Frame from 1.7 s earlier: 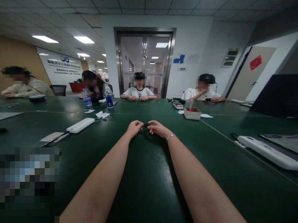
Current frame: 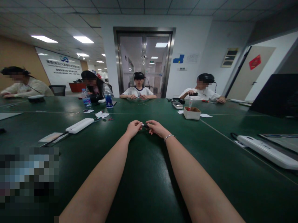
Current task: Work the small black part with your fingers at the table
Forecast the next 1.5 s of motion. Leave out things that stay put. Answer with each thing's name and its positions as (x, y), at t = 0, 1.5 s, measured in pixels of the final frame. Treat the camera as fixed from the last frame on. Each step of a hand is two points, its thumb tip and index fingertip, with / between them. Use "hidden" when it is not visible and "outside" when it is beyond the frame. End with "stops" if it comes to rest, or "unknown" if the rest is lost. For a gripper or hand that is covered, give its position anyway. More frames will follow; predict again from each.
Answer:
right hand: (147, 125)/(146, 123) (141, 129)/(142, 126)

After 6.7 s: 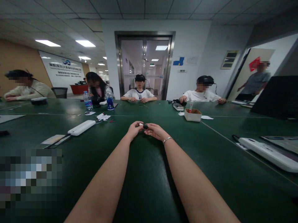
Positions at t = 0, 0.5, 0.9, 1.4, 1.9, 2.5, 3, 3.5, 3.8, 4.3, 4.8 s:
left hand: (144, 126)/(143, 123) (143, 128)/(144, 126) (144, 128)/(144, 127) (144, 128)/(144, 127) (144, 128)/(144, 127) (142, 125)/(144, 128) (143, 125)/(144, 128) (145, 127)/(144, 125) (145, 127)/(144, 126) (143, 124)/(141, 133) (143, 125)/(142, 128)

